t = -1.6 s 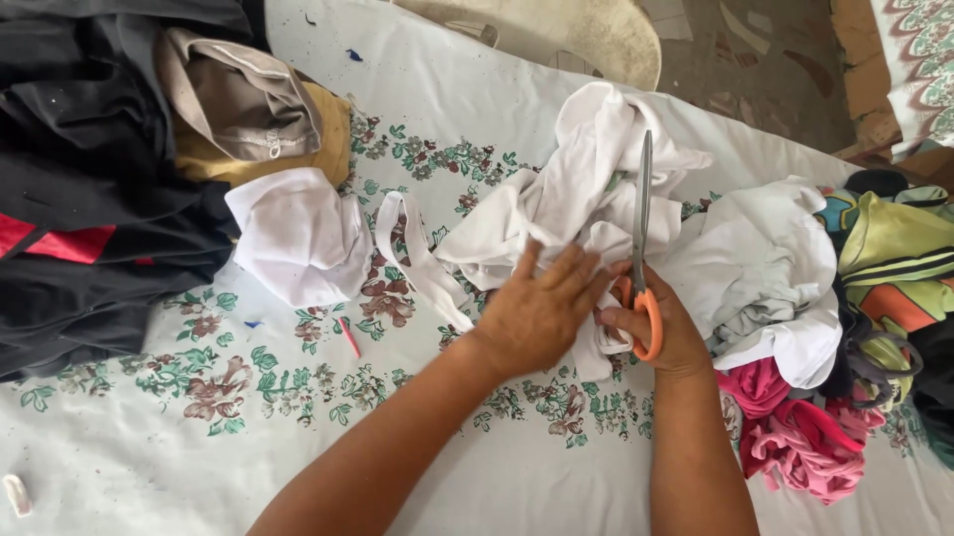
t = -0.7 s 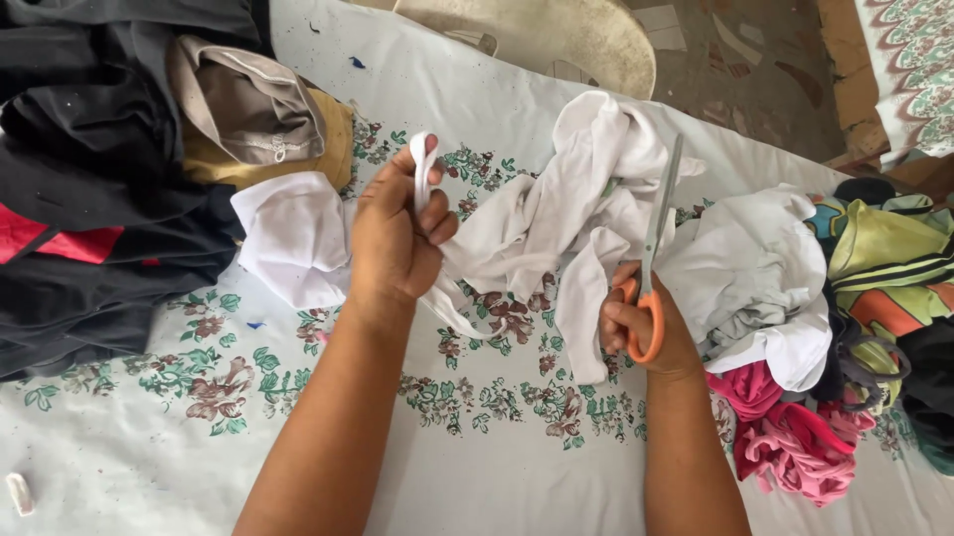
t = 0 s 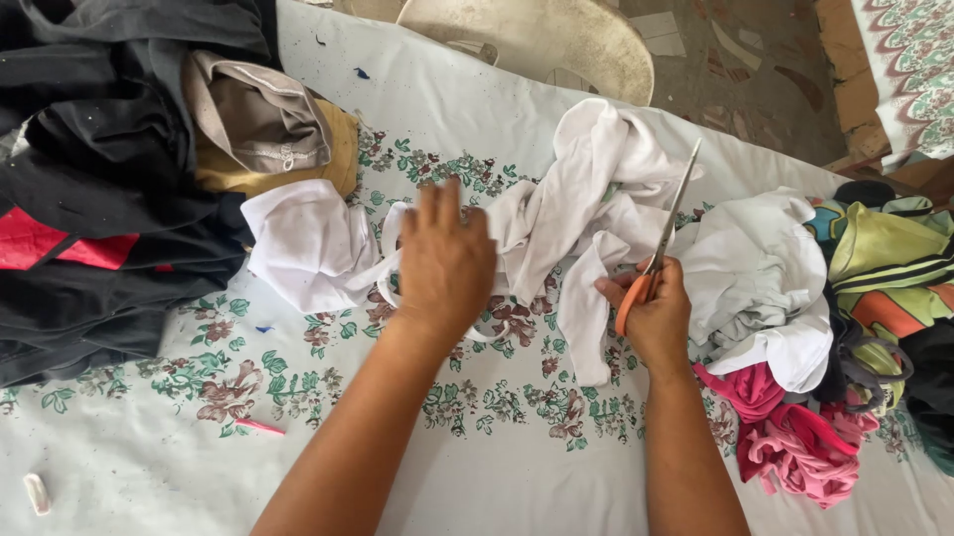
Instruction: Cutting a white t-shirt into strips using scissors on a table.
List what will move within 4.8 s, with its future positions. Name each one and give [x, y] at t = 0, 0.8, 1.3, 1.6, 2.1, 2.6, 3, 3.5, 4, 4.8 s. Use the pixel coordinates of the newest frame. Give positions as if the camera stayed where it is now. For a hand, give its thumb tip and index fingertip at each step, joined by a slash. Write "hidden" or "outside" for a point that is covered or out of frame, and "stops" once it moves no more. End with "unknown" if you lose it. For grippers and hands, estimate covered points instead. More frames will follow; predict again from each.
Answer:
orange-handled scissors: [657, 261] [720, 275] [669, 273] [659, 271] [696, 280] [668, 282] [675, 289] [681, 295] [683, 296] [656, 277]
long white fabric strip: [386, 270] [423, 249] stops
left hand: [482, 231]/[467, 220] [610, 335]/[601, 320] [585, 283]/[580, 265] [590, 291]/[580, 269] [586, 288]/[592, 273] [582, 293]/[588, 273] [585, 294]/[589, 272] [580, 290]/[586, 267] [586, 299]/[585, 271] [588, 295]/[587, 288]
right hand: [601, 283]/[640, 271] [659, 278]/[687, 259] [633, 283]/[643, 269] [602, 300]/[625, 277] [622, 298]/[667, 269] [596, 310]/[630, 275] [595, 313]/[632, 280] [594, 309]/[633, 283] [594, 311]/[635, 280] [597, 303]/[623, 272]

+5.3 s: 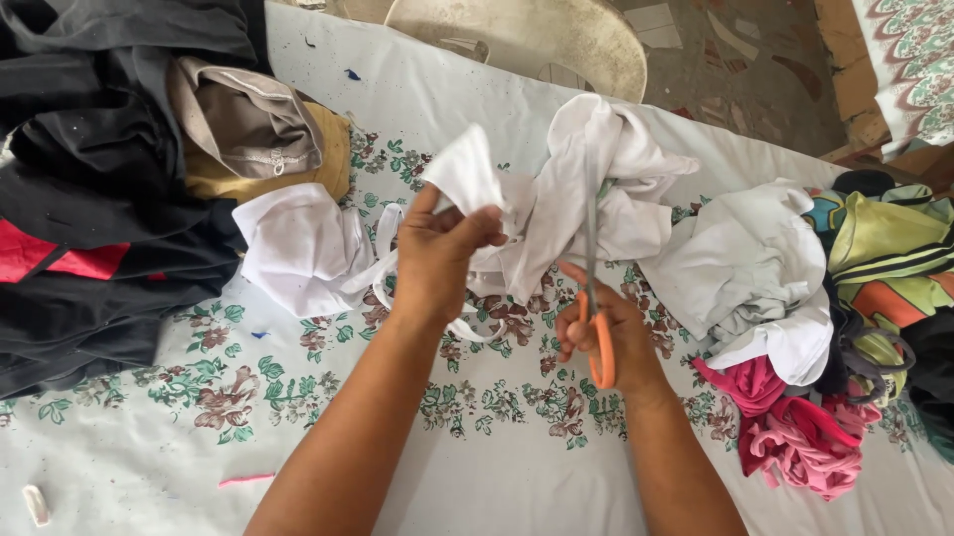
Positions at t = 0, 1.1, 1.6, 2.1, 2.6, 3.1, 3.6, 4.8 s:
orange-handled scissors: [592, 283] [555, 295] [552, 292] [557, 304] [552, 302] stops
white t-shirt: [566, 194] [559, 187] [558, 187] [555, 194] [554, 188] stops
left hand: [494, 215]/[480, 177] [528, 242]/[499, 182] [524, 241]/[498, 174] [509, 240]/[484, 177] [504, 231]/[479, 183] [513, 241]/[473, 171] [527, 253]/[500, 185] [520, 239]/[503, 178]
right hand: [578, 322]/[568, 276] [561, 340]/[527, 298] [543, 336]/[528, 315] [564, 353]/[535, 322] [562, 355]/[529, 327] [558, 349]/[532, 325] [556, 340]/[530, 315] [544, 347]/[535, 332]

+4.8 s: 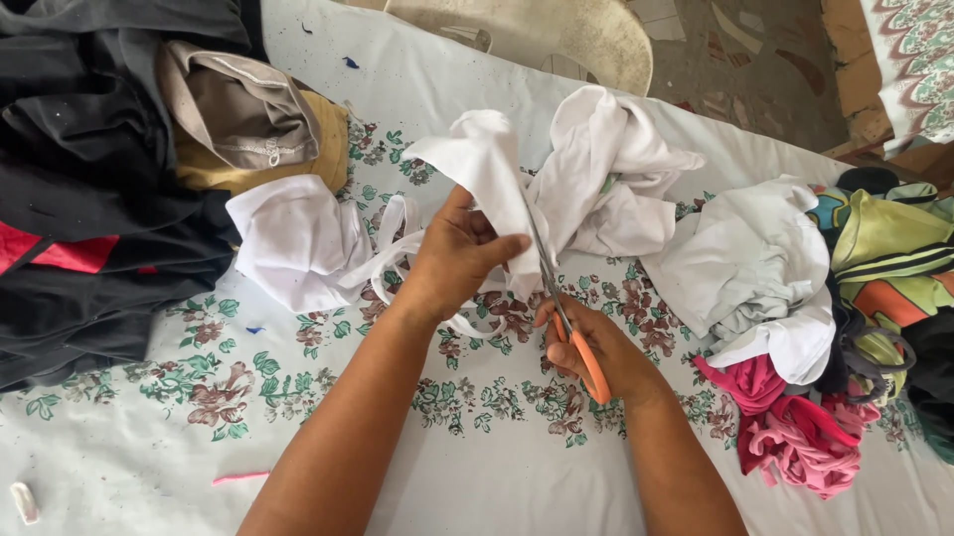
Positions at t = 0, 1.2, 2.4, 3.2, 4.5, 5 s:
left hand: [524, 237]/[507, 175] [506, 233]/[479, 158] [504, 249]/[493, 180] [525, 259]/[510, 197] [526, 275]/[519, 217] [509, 254]/[499, 197]
right hand: [548, 347]/[538, 331] [566, 366]/[551, 341] [549, 346]/[543, 337] [547, 348]/[538, 327] [550, 362]/[534, 326] [543, 349]/[537, 334]

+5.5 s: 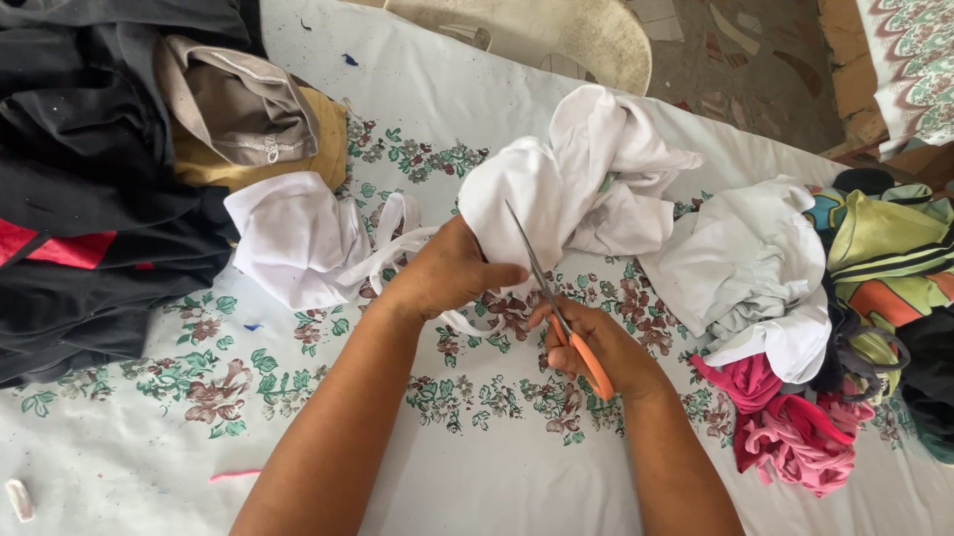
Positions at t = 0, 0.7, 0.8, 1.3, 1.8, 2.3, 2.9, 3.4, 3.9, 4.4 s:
left hand: [521, 272]/[515, 206] [506, 252]/[496, 191] [505, 252]/[496, 192] [527, 278]/[524, 203] [510, 254]/[500, 163] [515, 264]/[513, 171] [522, 220]/[516, 208] [512, 200]/[523, 208] [511, 194]/[522, 201] [539, 210]/[540, 223]
right hand: [548, 362]/[533, 328] [545, 350]/[540, 335] [545, 349]/[539, 334] [550, 361]/[534, 329] [545, 349]/[539, 332] [543, 350]/[536, 338] [546, 340]/[541, 326] [541, 332]/[540, 333] [527, 335]/[528, 337] [534, 335]/[534, 327]

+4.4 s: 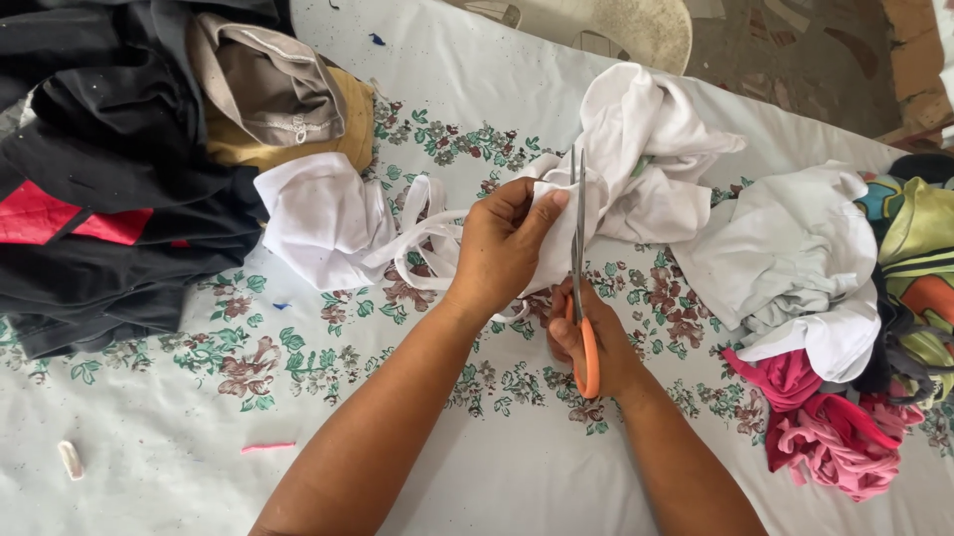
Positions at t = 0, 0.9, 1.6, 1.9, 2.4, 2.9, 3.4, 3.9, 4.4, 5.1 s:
orange-handled scissors: [577, 272] [582, 272] [654, 265] [611, 269] [658, 244] [635, 253] [689, 261] [680, 263] [664, 261] [672, 265]
left hand: [564, 196]/[565, 209] [580, 214]/[583, 214] [554, 191]/[565, 193] [535, 182]/[549, 178] [510, 197]/[499, 166] [549, 270]/[541, 263] [595, 268]/[602, 259] [597, 279]/[593, 273] [591, 269]/[589, 263] [593, 275]/[586, 266]
right hand: [555, 324]/[555, 316] [557, 318]/[548, 301] [582, 290]/[614, 275] [554, 322]/[574, 267] [606, 271]/[623, 259] [587, 288]/[605, 271] [617, 277]/[649, 265] [611, 279]/[641, 267] [600, 286]/[629, 268] [606, 286]/[635, 252]

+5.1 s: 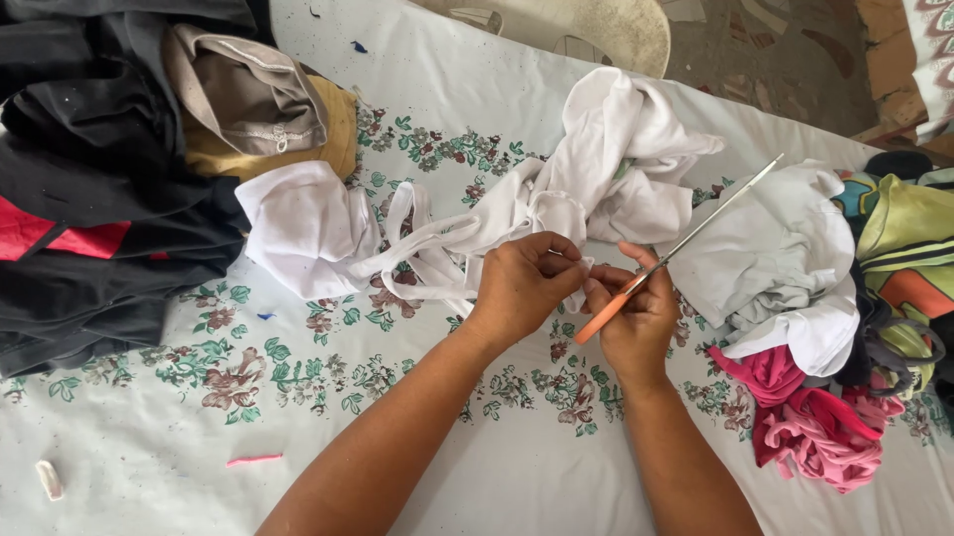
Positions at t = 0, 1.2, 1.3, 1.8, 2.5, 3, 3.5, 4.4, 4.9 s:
orange-handled scissors: [657, 264] [664, 258] [665, 259] [626, 264] [576, 262] [577, 264] [577, 263] [584, 276] [582, 281]
left hand: [579, 274]/[572, 266] [565, 271]/[567, 223] [580, 281]/[574, 240] [565, 252]/[568, 252] [540, 219]/[545, 208] [544, 221]/[549, 213] [549, 222]/[554, 216] [553, 226]/[551, 222] [553, 230]/[550, 233]
right hand: [593, 285]/[620, 251] [599, 284]/[616, 252] [603, 283]/[620, 252] [591, 291]/[601, 241] [550, 313]/[583, 236] [552, 311]/[583, 236] [549, 313]/[585, 237] [573, 343]/[556, 278] [571, 346]/[557, 278]

